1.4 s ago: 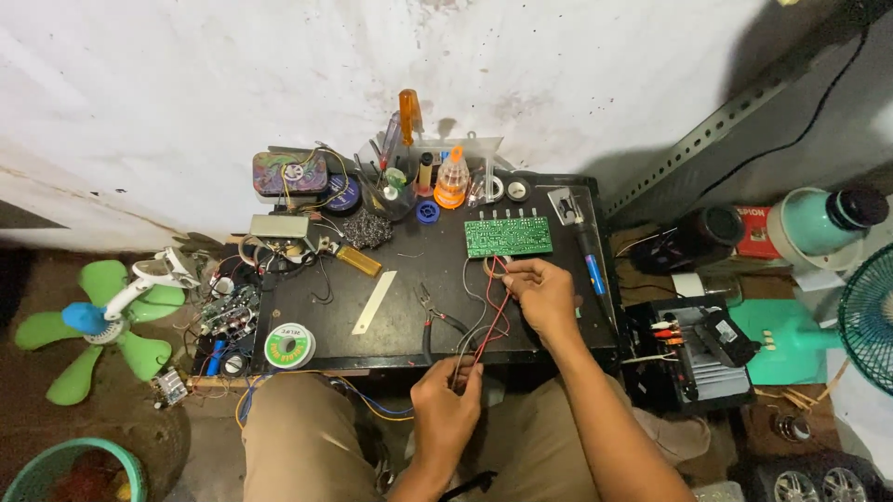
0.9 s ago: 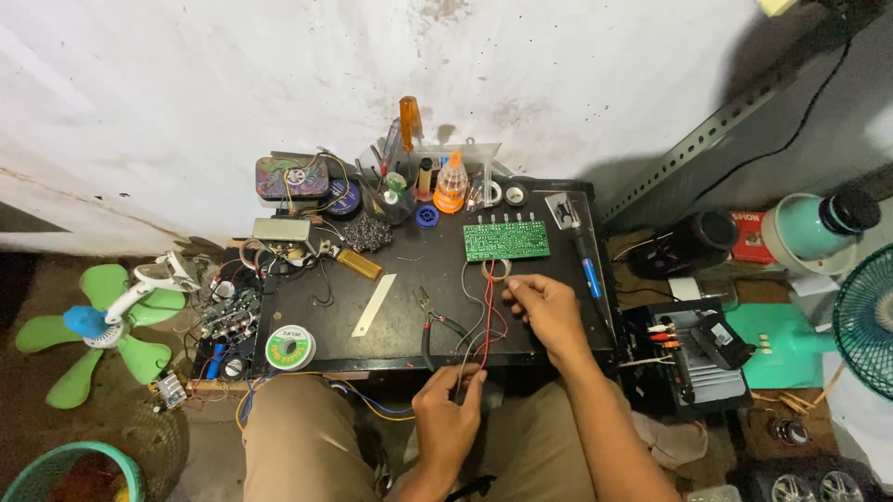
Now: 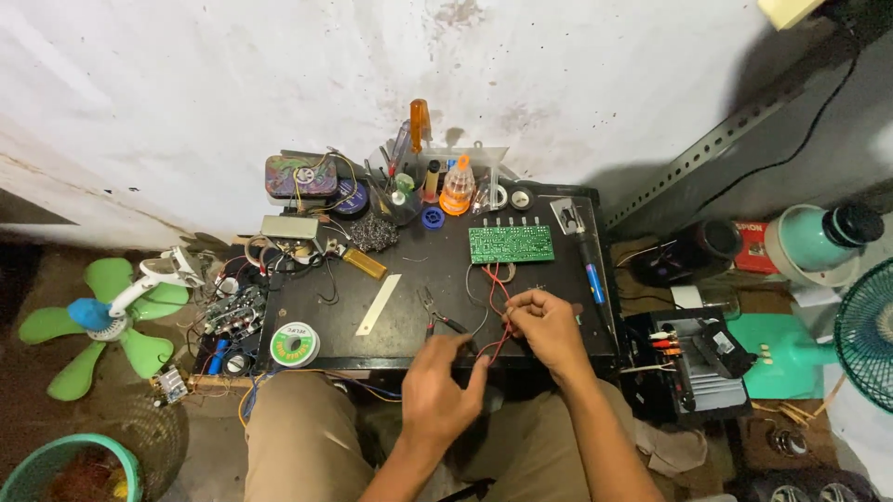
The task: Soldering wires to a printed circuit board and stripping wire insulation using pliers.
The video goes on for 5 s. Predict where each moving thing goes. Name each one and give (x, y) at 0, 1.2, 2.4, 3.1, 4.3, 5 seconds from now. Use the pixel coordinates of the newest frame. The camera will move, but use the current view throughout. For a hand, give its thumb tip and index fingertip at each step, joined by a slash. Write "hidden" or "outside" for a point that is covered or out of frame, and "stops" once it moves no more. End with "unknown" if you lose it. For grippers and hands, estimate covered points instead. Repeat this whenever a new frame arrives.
red wire: (501, 335) (499, 338) (494, 344) (494, 346) (462, 342) (369, 296)
left hand: (483, 358)/(470, 340) (482, 379)/(477, 385) (481, 388)/(476, 396) (479, 385)/(479, 393) (438, 395)/(442, 392) (374, 334)/(380, 331)
right hand: (512, 313)/(504, 311) (510, 305)/(509, 303) (503, 305)/(504, 304) (503, 305)/(503, 305) (492, 314)/(491, 308) (426, 350)/(449, 319)

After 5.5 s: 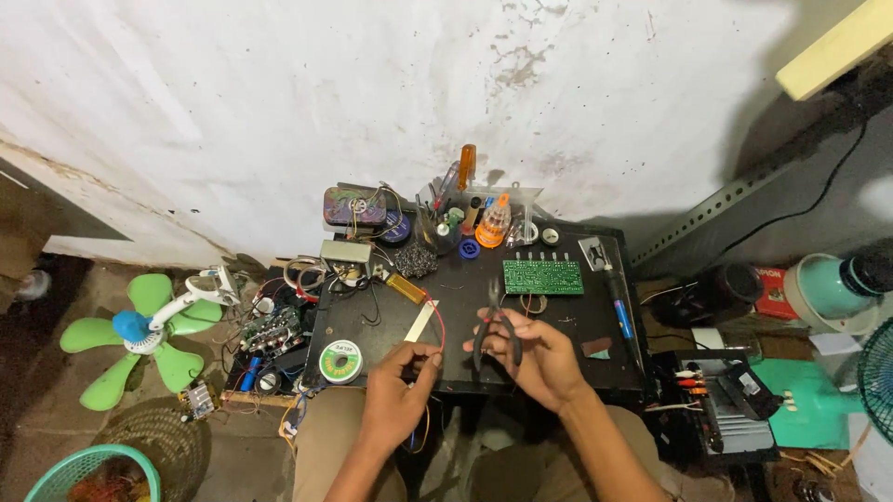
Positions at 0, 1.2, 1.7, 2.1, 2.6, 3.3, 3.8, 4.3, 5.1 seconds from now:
black-handled pliers: (495, 318) (482, 365) (479, 365) (481, 365) (489, 375) (481, 388) (481, 394) (484, 347) (447, 282)
red wire: (441, 322) (477, 309) (477, 309) (477, 309) (477, 309) (477, 309) (477, 309) (477, 309) (479, 345)
gray wire: hidden hidden hidden hidden hidden (450, 401) (449, 396) (465, 387) (489, 372)
left hand: (434, 358)/(440, 358) (459, 360)/(454, 330) (458, 360)/(454, 328) (456, 357)/(452, 332) (452, 356)/(447, 329) (446, 354)/(438, 329) (441, 352)/(436, 332) (453, 400)/(464, 398) (440, 405)/(453, 388)
right hand: (517, 331)/(480, 316) (491, 382)/(482, 366) (482, 376)/(486, 382) (483, 373)/(493, 387) (493, 381)/(497, 402) (461, 398)/(469, 389) (465, 409)/(470, 402) (465, 365)/(478, 359) (462, 285)/(464, 290)

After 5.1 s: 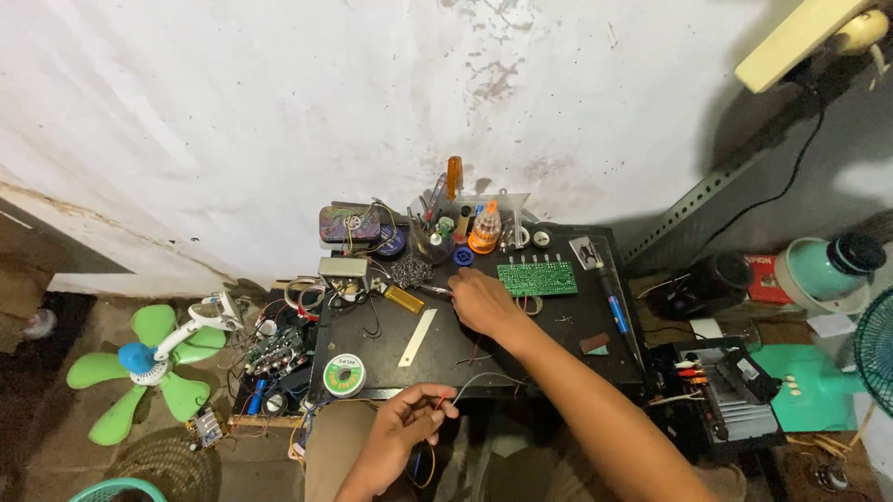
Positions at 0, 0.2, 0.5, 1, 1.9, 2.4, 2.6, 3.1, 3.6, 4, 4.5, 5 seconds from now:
black-handled pliers: (444, 291) (444, 286) (443, 285) (535, 266) (504, 374) (513, 372) (532, 356) (529, 340) (555, 320) (579, 320) (609, 316) (565, 322)
red wire: (476, 349) (476, 346) (477, 350) (493, 307) (454, 389) (465, 376) (495, 372) (469, 336) (504, 327) (521, 348) (539, 356) (488, 417)
gray wire: (488, 375) (503, 405) (508, 407) (510, 421) (475, 391) (467, 365) (471, 369) (472, 368) (473, 366) (475, 361) (512, 345) hidden
left hand: (442, 411)/(455, 393) (442, 412)/(456, 396) (443, 411)/(456, 395) (445, 406)/(457, 396) (422, 372)/(434, 390) (418, 369)/(433, 383) (439, 381)/(454, 394) (521, 357)/(514, 338) (475, 318)/(480, 312) (472, 317)/(478, 315) (512, 357)/(517, 363) (531, 372)/(536, 375)
right hand: (458, 293)/(460, 298) (456, 292)/(459, 290) (460, 288)/(457, 288) (524, 273)/(525, 266) (478, 397)/(475, 376) (482, 384)/(484, 371) (503, 366)/(498, 363) (510, 351)/(506, 347) (524, 340)/(527, 329) (552, 333)/(550, 332) (578, 330)/(575, 324) (539, 339)/(539, 337)

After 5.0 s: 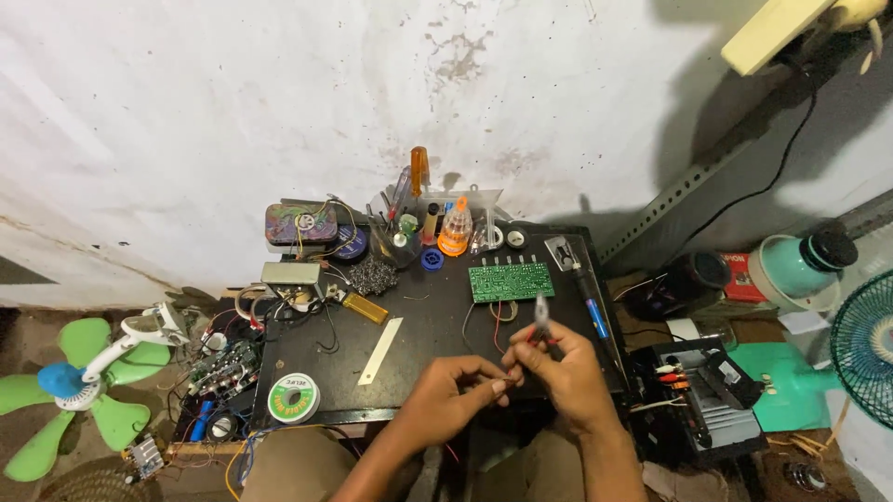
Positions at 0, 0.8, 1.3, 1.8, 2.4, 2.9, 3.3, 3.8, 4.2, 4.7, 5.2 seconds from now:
black-handled pliers: (543, 326) (516, 339) (502, 344) (508, 335) (517, 327) (542, 274) (529, 249) (552, 255) (526, 387) (467, 424) (462, 415)
red wire: (452, 452) (449, 454) (448, 457) (472, 385) (452, 424) (492, 333) (486, 321) (466, 318) (446, 315) (447, 306) (455, 305)
gray wire: hidden hidden hidden (476, 345) (482, 351) (496, 323) (486, 312) (462, 312) (441, 304) (439, 293) (445, 295)
left hand: (507, 385)/(512, 388) (480, 355)/(482, 348) (482, 352)/(483, 346) (470, 344)/(475, 349) (477, 352)/(494, 357) (473, 373)/(480, 396) (474, 383)/(481, 389) (461, 382)/(470, 385) (450, 362)/(460, 361) (455, 355)/(464, 355) (457, 358)/(468, 361)
right hand: (515, 346)/(514, 344) (486, 364)/(502, 359) (475, 367)/(479, 359) (478, 355)/(487, 346) (495, 335)/(495, 337) (524, 286)/(521, 286) (514, 262)/(513, 267) (525, 257)/(521, 260) (520, 391)/(498, 378) (469, 423)/(438, 429) (465, 405)/(439, 411)

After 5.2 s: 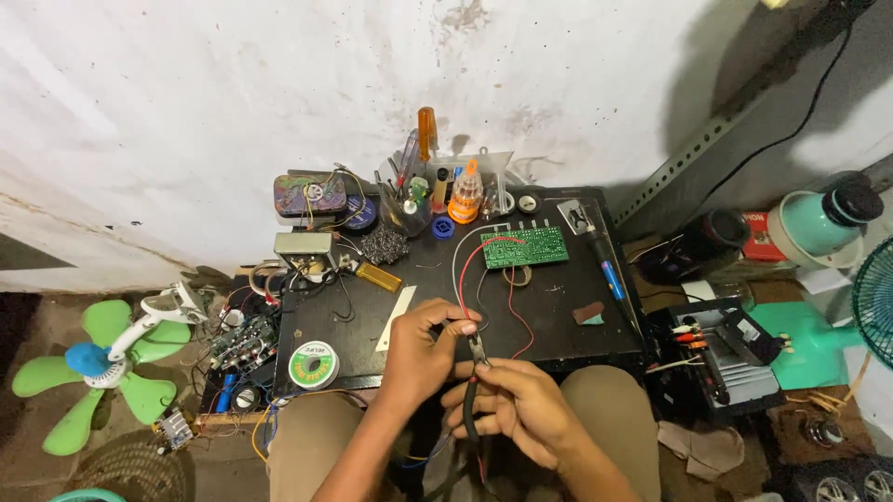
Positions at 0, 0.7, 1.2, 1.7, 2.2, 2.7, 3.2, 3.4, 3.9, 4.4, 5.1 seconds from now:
black-handled pliers: (476, 375) (475, 373) (473, 371) (477, 369) (480, 370) (472, 374) (492, 342) (473, 311) hidden hidden hidden
red wire: (465, 266) (461, 265) (464, 267) (454, 261) (443, 262) (429, 286) (402, 281) (390, 278) (386, 273) (370, 268) (355, 262)
gray wire: (455, 257) (450, 255) (454, 257) (445, 256) (428, 265) (419, 294) (389, 290) (377, 289) (372, 284) (359, 277) (341, 272)
left hand: (469, 319)/(481, 322) (469, 317)/(477, 319) (471, 320)/(480, 324) (470, 320)/(477, 321) (479, 321)/(483, 321) (462, 307)/(469, 309) (438, 293)/(446, 294) (427, 290)/(434, 291) (425, 291)/(429, 302) (409, 281)/(413, 294) (389, 272)/(395, 285)
right hand: (479, 365)/(453, 372) (480, 364)/(446, 373) (479, 360)/(451, 369) (476, 357)/(463, 376) (478, 356)/(470, 377) (476, 370)/(449, 388) (497, 344)/(476, 355) (479, 320)/(471, 315) (430, 328)/(442, 311) (413, 362)/(415, 323) (377, 329)/(382, 331)

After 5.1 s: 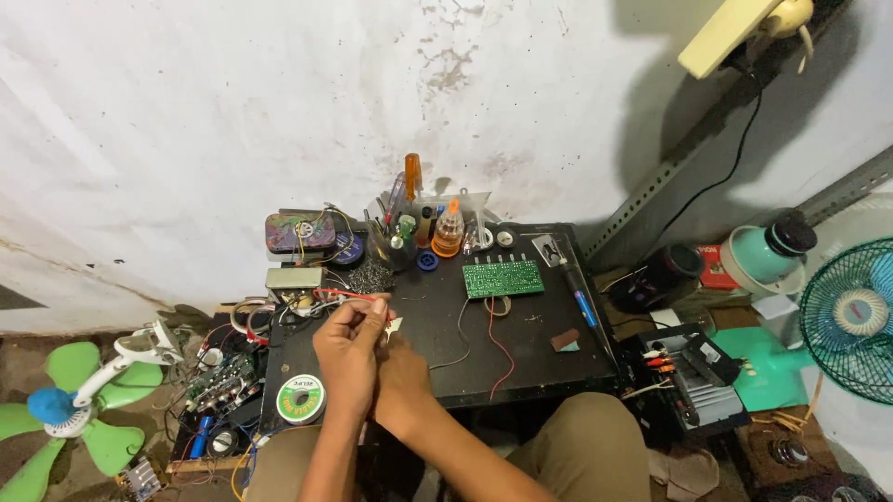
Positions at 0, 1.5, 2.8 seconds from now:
red wire: (349, 294) (444, 265) (454, 261)
gray wire: (335, 304) (437, 264) (413, 256)
left hand: (380, 303)/(386, 315) (452, 291)/(449, 294) (453, 292)/(447, 287)
right hand: (365, 361)/(370, 363) (530, 292)/(510, 253) (533, 284)/(524, 255)

